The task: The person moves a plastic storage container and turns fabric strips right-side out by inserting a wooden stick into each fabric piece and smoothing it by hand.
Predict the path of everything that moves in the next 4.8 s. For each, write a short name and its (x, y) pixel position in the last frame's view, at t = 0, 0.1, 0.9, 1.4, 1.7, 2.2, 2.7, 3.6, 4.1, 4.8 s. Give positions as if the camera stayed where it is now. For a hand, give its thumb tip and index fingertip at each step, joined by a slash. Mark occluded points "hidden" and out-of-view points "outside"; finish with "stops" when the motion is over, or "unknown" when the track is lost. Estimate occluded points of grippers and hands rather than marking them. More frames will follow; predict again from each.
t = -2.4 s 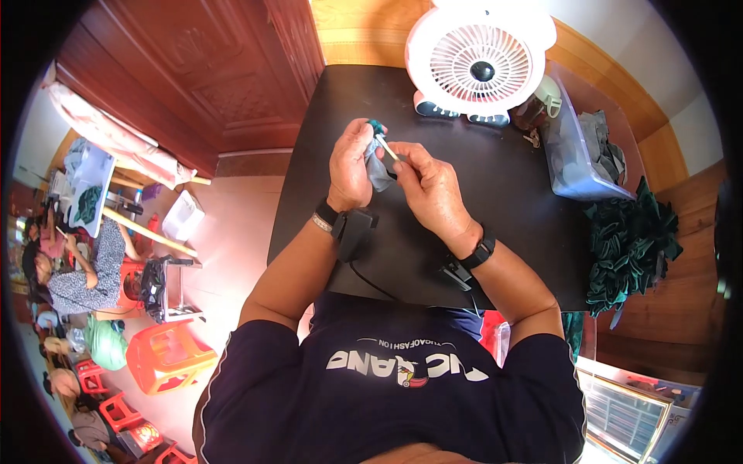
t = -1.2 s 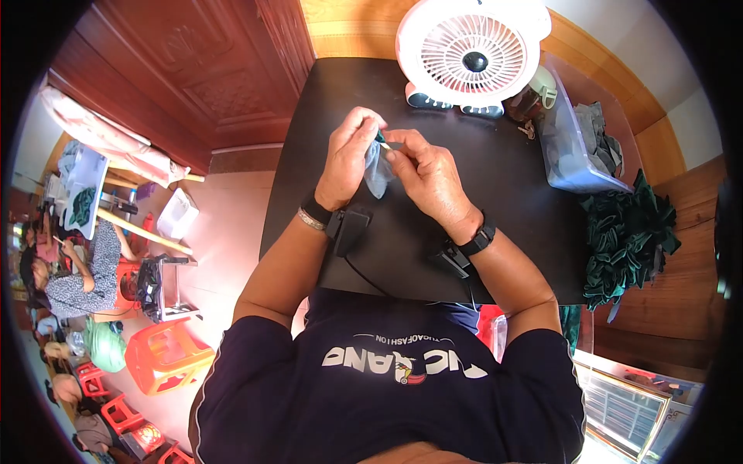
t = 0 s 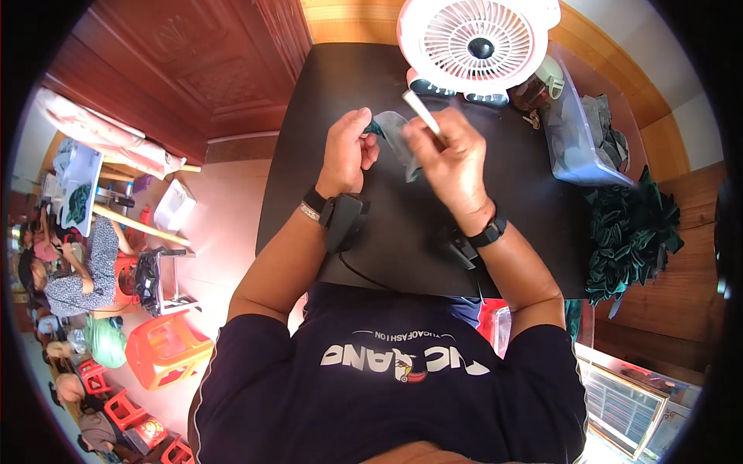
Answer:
green velvet fabric strip with grey lining: (392, 137) (392, 136) (411, 157) (400, 139) (405, 136) (390, 131) (392, 134) (385, 148) (377, 157) (376, 132)
thin wooden stick: (442, 138) (427, 154) (439, 138) (435, 135) (443, 129) (432, 133) (434, 143) (461, 150) (446, 157) (408, 157)
left hand: (366, 110)/(372, 124) (373, 113)/(378, 129) (386, 116)/(390, 125) (375, 118)/(385, 117) (350, 99)/(368, 99) (343, 115)/(354, 109) (386, 133)/(399, 131) (372, 122)/(374, 131) (368, 134)/(381, 130) (358, 112)/(388, 118)
right hand: (410, 132)/(416, 126) (398, 143)/(402, 138) (417, 135)/(415, 142) (415, 133)/(419, 137) (421, 128)/(428, 132) (418, 130)/(425, 132) (411, 134)/(414, 130) (421, 147)/(388, 127) (417, 152)/(386, 134) (397, 145)/(377, 125)

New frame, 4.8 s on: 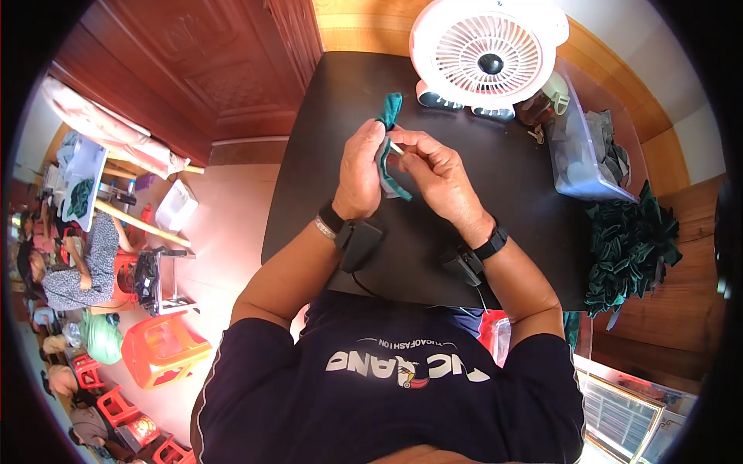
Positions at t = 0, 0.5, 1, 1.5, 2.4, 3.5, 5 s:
green velvet fabric strip with grey lining: (388, 144) (395, 135) (395, 161) (388, 145) (359, 137) (392, 130) (385, 145)
thin wooden stick: (418, 169) (427, 163) (431, 162) (424, 187) (408, 156) (421, 176) (436, 163)
left hand: (372, 124)/(400, 130) (370, 131)/(376, 106) (390, 125)/(398, 128) (377, 126)/(395, 139) (338, 104)/(361, 114) (374, 116)/(395, 117) (365, 119)/(387, 119)
right hand: (408, 157)/(389, 137) (415, 155)/(398, 137) (425, 155)/(406, 137) (404, 152)/(403, 148) (407, 158)/(407, 158) (401, 158)/(398, 166) (412, 154)/(418, 151)

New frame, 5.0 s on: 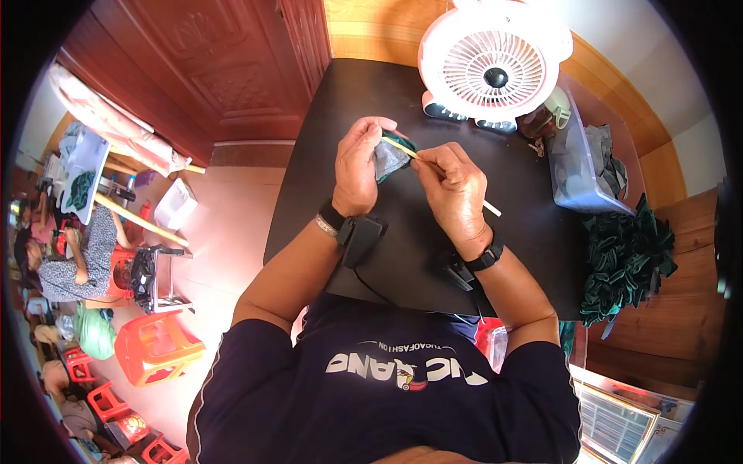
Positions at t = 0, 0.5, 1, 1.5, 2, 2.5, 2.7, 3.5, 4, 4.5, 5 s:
green velvet fabric strip with grey lining: (392, 153) (382, 144) (383, 142) (395, 140) (394, 131) (383, 146) (388, 147) (399, 128) (394, 129) (385, 137) (379, 124)
thin wooden stick: (441, 173) (424, 166) (426, 167) (425, 179) (424, 179) (426, 179) (423, 182) (424, 186) (429, 178) (438, 171) (439, 169)
left hand: (374, 127)/(395, 128) (368, 126)/(387, 128) (362, 121)/(391, 123) (386, 126)/(399, 124) (392, 135)/(408, 143) (355, 112)/(384, 122) (364, 118)/(388, 134) (386, 129)/(405, 114) (399, 136)/(409, 132) (378, 139)/(395, 126) (372, 130)/(388, 120)
right hand: (418, 163)/(424, 160) (416, 163)/(420, 169) (416, 164)/(420, 166) (411, 163)/(411, 174) (412, 161)/(415, 165) (408, 166)/(412, 170) (406, 167)/(409, 174) (412, 156)/(406, 171) (410, 160)/(413, 167) (414, 161)/(420, 162) (420, 158)/(426, 163)

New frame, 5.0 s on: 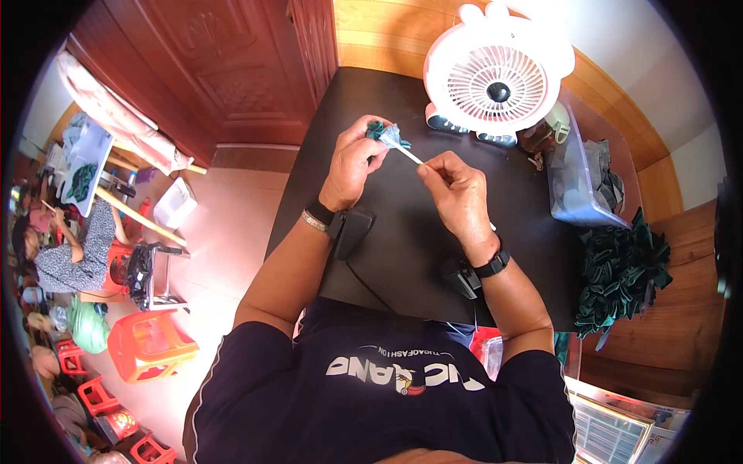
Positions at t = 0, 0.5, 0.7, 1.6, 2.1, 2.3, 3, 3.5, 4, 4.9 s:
green velvet fabric strip with grey lining: (384, 135) (391, 147) (397, 147) (383, 140) (385, 157) (380, 149) (390, 144) (380, 147) (378, 146) (373, 141)
thin wooden stick: (440, 180) (429, 194) (430, 193) (434, 181) (435, 189) (436, 188) (427, 199) (430, 182) stops
left hand: (377, 139)/(393, 131) (386, 129)/(409, 146) (393, 135)/(413, 151) (384, 144)/(399, 143) (379, 129)/(402, 153) (381, 139)/(393, 152) (394, 151)/(406, 159) (368, 134)/(389, 140) (376, 138)/(393, 144) (366, 124)/(386, 129)
right hand: (422, 169)/(428, 174) (412, 176)/(413, 188) (415, 173)/(414, 185) (419, 172)/(422, 179) (417, 178)/(420, 188) (415, 175)/(422, 180) (408, 178)/(408, 188) (413, 174)/(420, 181) stops

